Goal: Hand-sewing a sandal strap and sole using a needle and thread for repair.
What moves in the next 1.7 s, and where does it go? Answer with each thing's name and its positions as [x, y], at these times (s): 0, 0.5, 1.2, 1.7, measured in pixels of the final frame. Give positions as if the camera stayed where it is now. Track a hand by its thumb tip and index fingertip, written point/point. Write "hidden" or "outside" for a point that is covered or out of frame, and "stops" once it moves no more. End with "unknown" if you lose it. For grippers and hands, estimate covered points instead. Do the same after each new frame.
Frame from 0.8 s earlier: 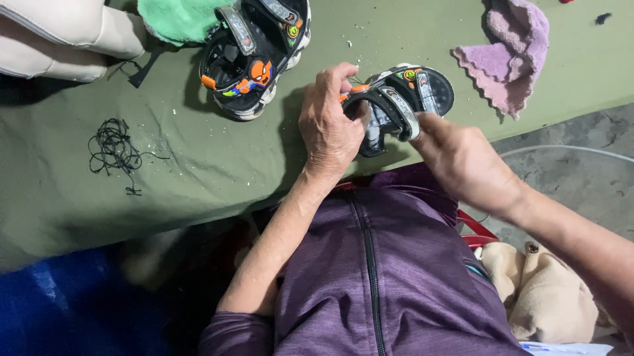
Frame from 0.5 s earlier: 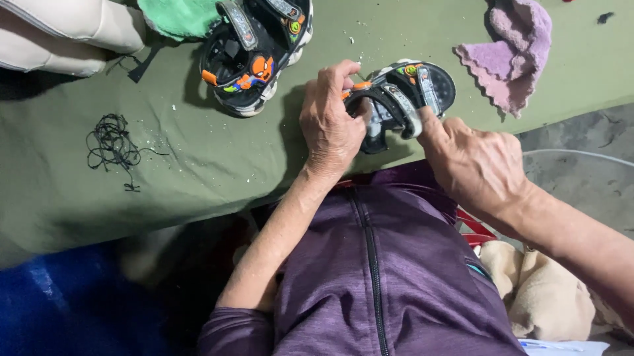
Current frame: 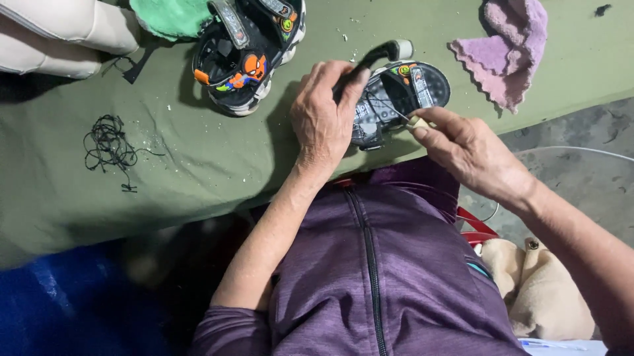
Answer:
sewing awl with pale handle: [413, 122] [408, 126] [395, 123] [400, 126]
left hand: [366, 75]/[353, 78] [351, 65]/[335, 66] [352, 72]/[335, 61] [354, 75]/[342, 75]
right hand: [416, 131]/[404, 130] [417, 134]/[397, 132] [399, 132]/[384, 121] [406, 134]/[391, 123]

